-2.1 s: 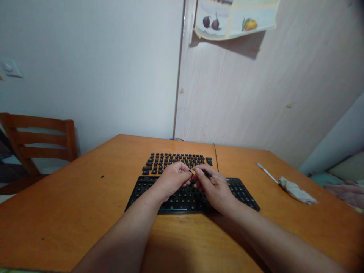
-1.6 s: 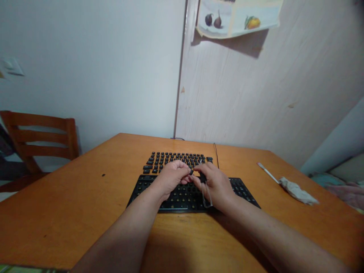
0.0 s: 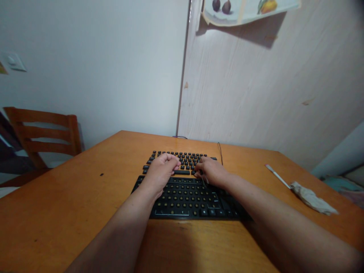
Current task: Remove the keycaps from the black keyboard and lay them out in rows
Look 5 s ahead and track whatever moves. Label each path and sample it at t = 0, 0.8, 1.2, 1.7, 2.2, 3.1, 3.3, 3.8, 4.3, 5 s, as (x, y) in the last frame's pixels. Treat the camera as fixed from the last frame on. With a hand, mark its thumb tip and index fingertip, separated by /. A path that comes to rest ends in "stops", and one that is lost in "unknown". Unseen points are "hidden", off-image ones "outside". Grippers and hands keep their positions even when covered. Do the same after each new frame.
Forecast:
wire keycap puller with black handle: (202, 176) (208, 168) (224, 181) (228, 190) (219, 196) (216, 201) (214, 198) (214, 206) (216, 200) (225, 192)
left hand: (179, 159)/(179, 161) (182, 162)/(182, 165) (189, 168)/(186, 171) (191, 171)/(189, 174) (192, 173)/(190, 176) (193, 174)/(191, 177) (194, 175)/(191, 178) (194, 177)/(192, 179) (196, 180)/(195, 181) (196, 182)/(194, 183)
right hand: (197, 174)/(196, 173) (200, 169)/(199, 169) (207, 185)/(214, 192) (211, 194)/(215, 201) (215, 206)/(214, 197) (211, 210)/(211, 206) (209, 207)/(209, 203) (209, 213)/(208, 211) (209, 209)/(208, 210) (217, 198)/(214, 196)

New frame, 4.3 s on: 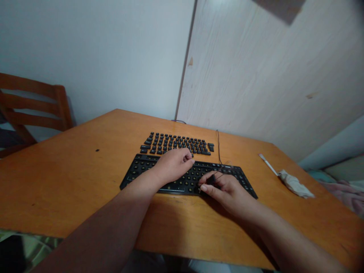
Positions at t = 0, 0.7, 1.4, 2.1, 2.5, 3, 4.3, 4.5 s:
wire keycap puller with black handle: (211, 180) (220, 174) (218, 176) (218, 182) (215, 182) (210, 165) (202, 160) (201, 159)
black keycap: (200, 190) (202, 186) (202, 171) (200, 168) (200, 169) (201, 156) (197, 156) (197, 156)
left hand: (194, 161)/(191, 162) (193, 163)/(191, 164) (202, 171)/(201, 167) (197, 167)/(197, 163) (201, 168)/(199, 163) (184, 145)/(183, 146) stops
right hand: (204, 187)/(202, 188) (212, 178)/(209, 177) (209, 179)/(207, 171) (208, 176)/(205, 168) (206, 175)/(202, 168) (206, 158)/(204, 157) (200, 157)/(200, 158) (200, 157)/(200, 158)

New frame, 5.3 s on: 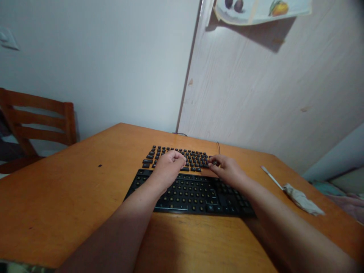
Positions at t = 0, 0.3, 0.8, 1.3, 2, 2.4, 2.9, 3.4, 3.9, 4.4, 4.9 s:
wire keycap puller with black handle: (216, 163) (229, 169) (227, 191) (224, 197) (220, 196) (222, 193) (221, 190) (225, 188) (225, 200) stops
left hand: (186, 160)/(186, 162) (189, 165)/(188, 167) (194, 170)/(193, 174) (196, 171)/(193, 175) (196, 174)/(194, 178) (197, 178)/(194, 179) stops
right hand: (209, 166)/(208, 164) (219, 169)/(214, 173) (219, 197)/(218, 198) (216, 203)/(216, 209) (214, 204)/(213, 208) (214, 201)/(215, 206) (212, 196)/(214, 201) (216, 192)/(215, 198) (215, 205)/(215, 212) (218, 207)/(211, 206) (217, 206)/(212, 209)

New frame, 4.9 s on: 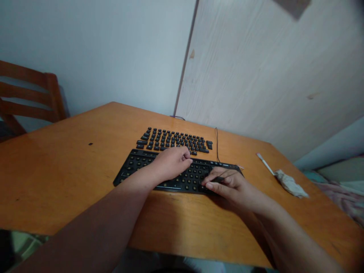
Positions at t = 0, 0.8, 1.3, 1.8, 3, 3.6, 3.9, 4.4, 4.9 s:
wire keycap puller with black handle: (218, 180) (215, 182) (214, 176) (225, 168) (214, 176) (214, 173) (217, 161) (207, 152) (206, 153)
black keycap: (202, 188) (202, 188) (202, 187) (203, 178) (200, 167) (203, 164) (207, 156) (201, 153) (200, 153)
left hand: (191, 161)/(189, 162) (191, 161)/(189, 162) (191, 161)/(189, 162) (192, 161)/(191, 163) (198, 170)/(198, 163) (201, 166)/(200, 160) (185, 145)/(183, 144) stops
right hand: (209, 186)/(203, 189) (206, 189)/(201, 193) (202, 179)/(205, 185) (212, 167)/(215, 175) (205, 173)/(202, 166) (207, 170)/(205, 165) (211, 159)/(209, 157) (203, 156)/(202, 153) (202, 156)/(201, 154)

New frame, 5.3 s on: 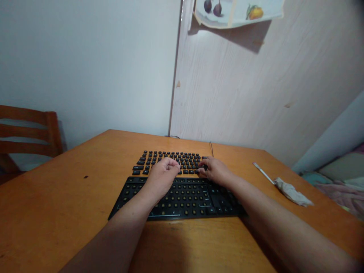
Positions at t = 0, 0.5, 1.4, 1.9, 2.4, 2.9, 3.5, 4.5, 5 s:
wire keycap puller with black handle: (205, 167) (228, 185) (224, 198) (220, 196) (219, 195) (221, 201) (223, 200) (222, 207) (221, 193)
black keycap: (212, 211) (212, 211) (212, 211) (212, 211) (212, 211) (212, 211) (212, 211) (212, 211) (207, 194)
left hand: (180, 167)/(179, 168) (188, 175)/(187, 177) (189, 178)/(189, 181) (189, 179)/(188, 182) (189, 180)/(187, 183) (189, 182)/(187, 183) (189, 183)/(188, 183) (189, 183)/(188, 183) (203, 190)/(203, 190)
right hand: (200, 171)/(200, 168) (214, 188)/(218, 193) (211, 204)/(219, 212) (207, 200)/(216, 208) (214, 205)/(213, 203) (218, 210)/(222, 215) (219, 207)/(223, 212) (217, 212)/(215, 213) (212, 196)/(211, 199)

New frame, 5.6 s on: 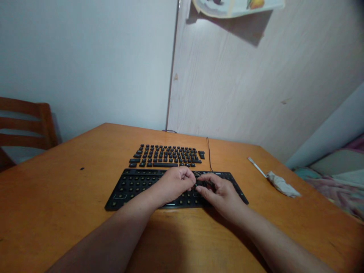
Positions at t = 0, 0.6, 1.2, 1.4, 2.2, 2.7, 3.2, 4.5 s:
wire keycap puller with black handle: (208, 184) (208, 184) (207, 161) (207, 160) (205, 161) (220, 157) (245, 164) (238, 162)
black keycap: (196, 185) (197, 181) (200, 164) stops
left hand: (195, 182)/(194, 184) (195, 176)/(193, 178) (178, 158)/(176, 162) (177, 158)/(176, 162) (179, 160)/(177, 164) (180, 159)/(177, 164) (176, 156)/(175, 158) (174, 145)/(173, 151)
right hand: (200, 189)/(198, 184) (202, 186)/(200, 182) (203, 166)/(203, 164) (202, 167)/(202, 165) (202, 168)/(201, 165) (212, 158)/(213, 161) (237, 161)/(236, 169) (231, 161)/(227, 167)

